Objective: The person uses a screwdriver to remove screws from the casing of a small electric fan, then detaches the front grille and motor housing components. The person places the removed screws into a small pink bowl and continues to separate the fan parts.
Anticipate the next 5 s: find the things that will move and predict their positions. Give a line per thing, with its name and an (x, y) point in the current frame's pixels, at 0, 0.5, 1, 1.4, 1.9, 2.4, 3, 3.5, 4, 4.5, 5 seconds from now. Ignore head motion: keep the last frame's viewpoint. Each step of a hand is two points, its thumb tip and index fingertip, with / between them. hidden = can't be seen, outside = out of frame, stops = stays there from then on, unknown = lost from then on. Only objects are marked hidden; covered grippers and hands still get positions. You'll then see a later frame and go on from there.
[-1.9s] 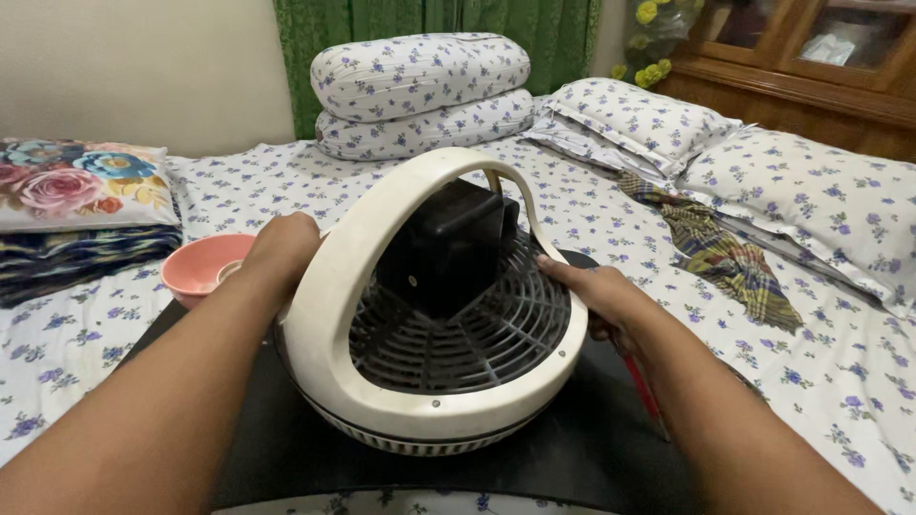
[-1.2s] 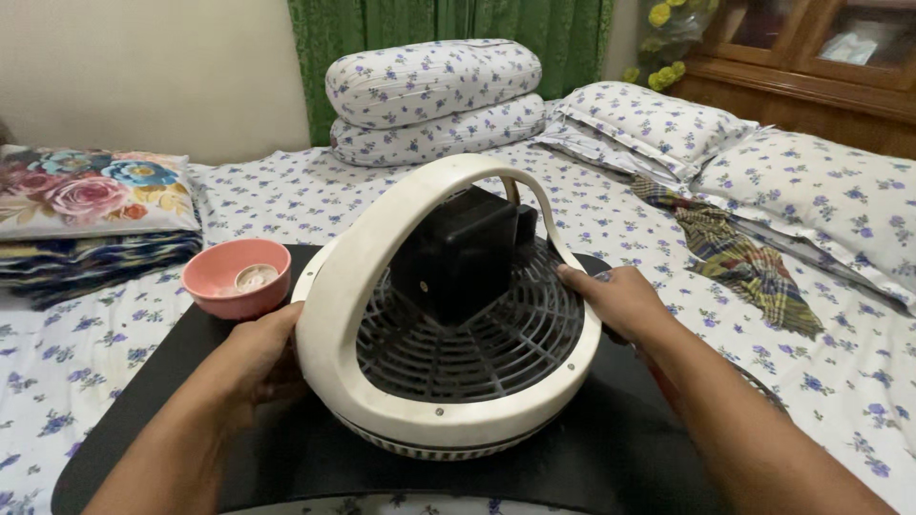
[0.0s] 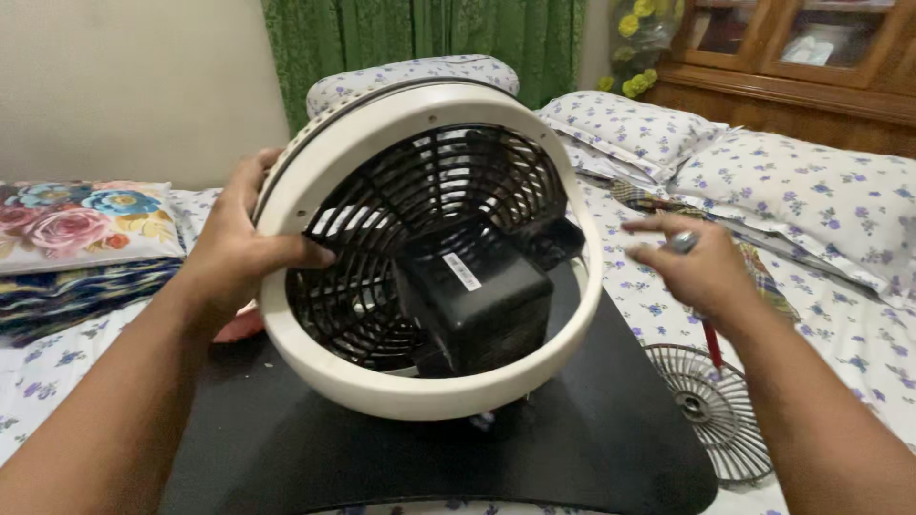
cream and black electric fan: (429, 255) (426, 278) (438, 284) (430, 292) (422, 301) (437, 306) (420, 299) (417, 301) (409, 296) (418, 283) (413, 282)
red screwdriver with clear handle: (704, 315) (596, 214) (594, 208) (587, 209) (592, 238) (578, 222) (579, 227) (589, 250) (594, 326) (619, 190) (589, 175)
left hand: (320, 258)/(298, 154) (368, 299)/(347, 156) (430, 243)/(373, 161) (483, 173)/(443, 211) (485, 221)/(430, 207) (496, 237)/(474, 244) (494, 242)/(433, 146) (486, 255)/(437, 170) (496, 253)/(444, 140) (465, 240)/(446, 159) (446, 241)/(432, 158)
right hand: (631, 254)/(630, 229) (532, 260)/(547, 167) (589, 206)/(570, 145) (568, 205)/(591, 172) (566, 232)/(587, 203) (584, 230)/(593, 193) (543, 236)/(566, 176) (527, 262)/(559, 209) (579, 254)/(551, 207) (561, 209)/(557, 187) (558, 175)/(559, 161)

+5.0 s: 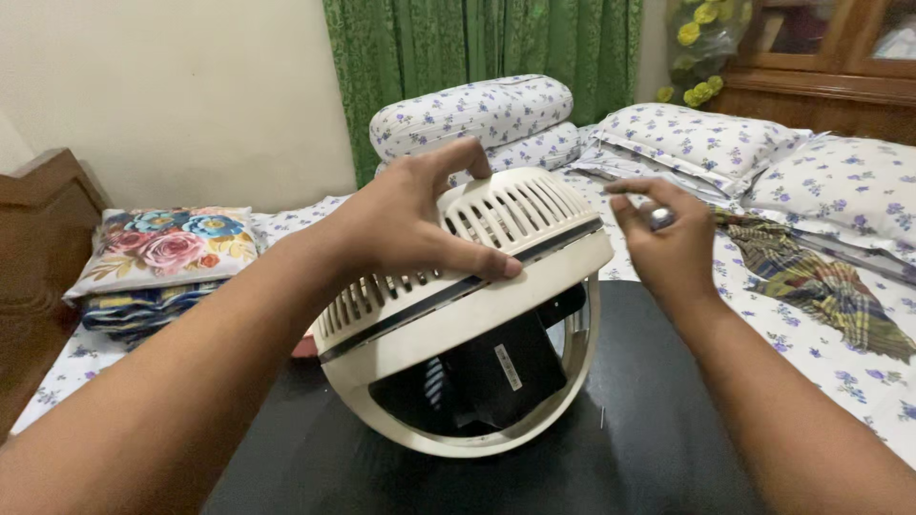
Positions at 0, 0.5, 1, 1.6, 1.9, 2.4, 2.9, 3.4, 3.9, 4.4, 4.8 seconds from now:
cream and black electric fan: (465, 310) (453, 310) (452, 304) (457, 305) (458, 304) (455, 304) (454, 299) (454, 301) (455, 302) (448, 303) (419, 336)
red screwdriver with clear handle: (657, 219) (632, 308) (632, 353) (632, 387) (592, 403) (547, 449) stops
small silver screw: (603, 418) (603, 418) (603, 418) (603, 418) (603, 418) (603, 418) (603, 418) (608, 428) (612, 435) (460, 24) hidden
small silver screw: hidden hidden hidden hidden hidden (669, 407) (639, 428) (613, 335) (578, 210) (528, 32) (486, 14)
left hand: (498, 271)/(482, 187) (493, 266)/(462, 180) (490, 260)/(455, 188) (493, 261)/(454, 190) (493, 261)/(456, 201) (493, 260)/(458, 206) (491, 258)/(456, 202) (486, 257)/(451, 205) (489, 262)/(455, 202) (510, 264)/(421, 193) (479, 273)/(425, 209)
right hand: (610, 197)/(610, 182) (559, 292)/(603, 249) (475, 372)/(561, 316) (678, 282)/(677, 294) (638, 328)/(640, 368) (679, 334)/(649, 340) (667, 362)/(678, 337) (585, 399)/(592, 375) (620, 434)/(613, 420) (496, 40)/(499, 55) (274, 210)/(278, 208)

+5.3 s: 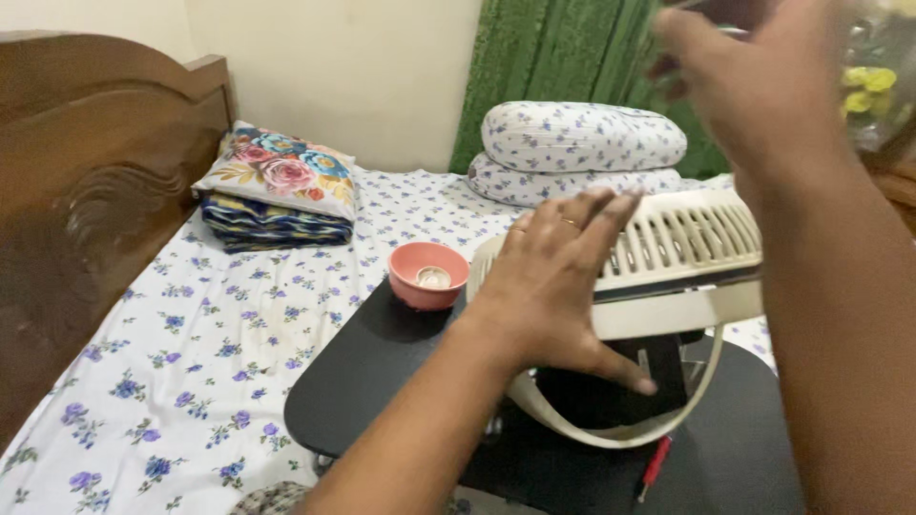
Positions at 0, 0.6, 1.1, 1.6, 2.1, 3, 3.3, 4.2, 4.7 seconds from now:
cream and black electric fan: (615, 312) (616, 311) (620, 301) (646, 305) (653, 304) (645, 309) (643, 308) (645, 312) (670, 299)
left hand: (643, 381)/(629, 184) (598, 332)/(612, 198) (616, 297)/(596, 175) (594, 261)/(560, 204) (588, 265)/(549, 196) (595, 207)/(522, 200) (639, 128)/(618, 177) (711, 181)/(688, 191) (506, 55)/(517, 70)
right hand: (672, 36)/(679, 16) (583, 410)/(706, 374) (616, 407)/(706, 368) (701, 397)/(775, 309) (760, 459)/(909, 395) (646, 369)/(740, 331) (646, 377)/(775, 350) (644, 373)/(765, 344) (666, 367)/(776, 353)

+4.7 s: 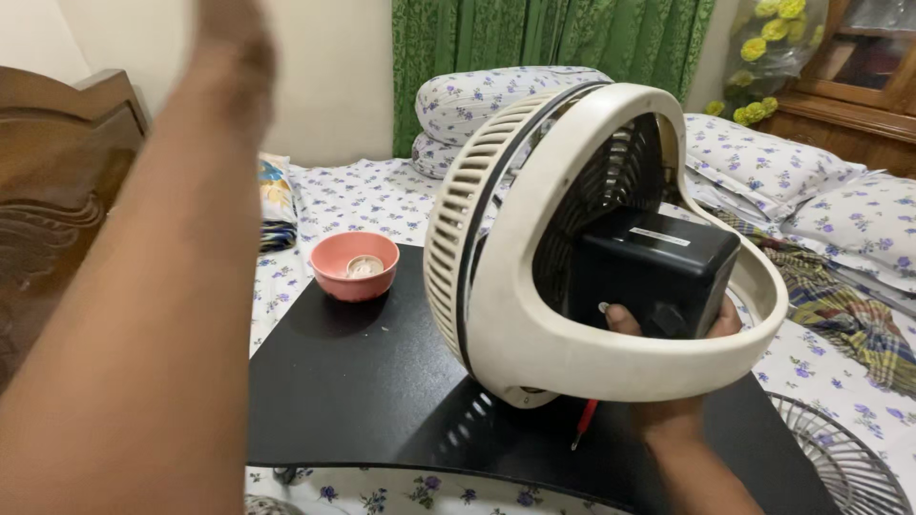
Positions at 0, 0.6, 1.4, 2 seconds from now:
cream and black electric fan: (594, 246) (578, 254) (582, 278) (586, 282)
left hand: (370, 8)/(395, 27) (515, 121)/(498, 121) (608, 95)/(539, 95) (595, 140)/(574, 85)
right hand: (599, 315)/(702, 281) (583, 306)/(690, 263) (586, 351)/(710, 316) (615, 355)/(704, 314)

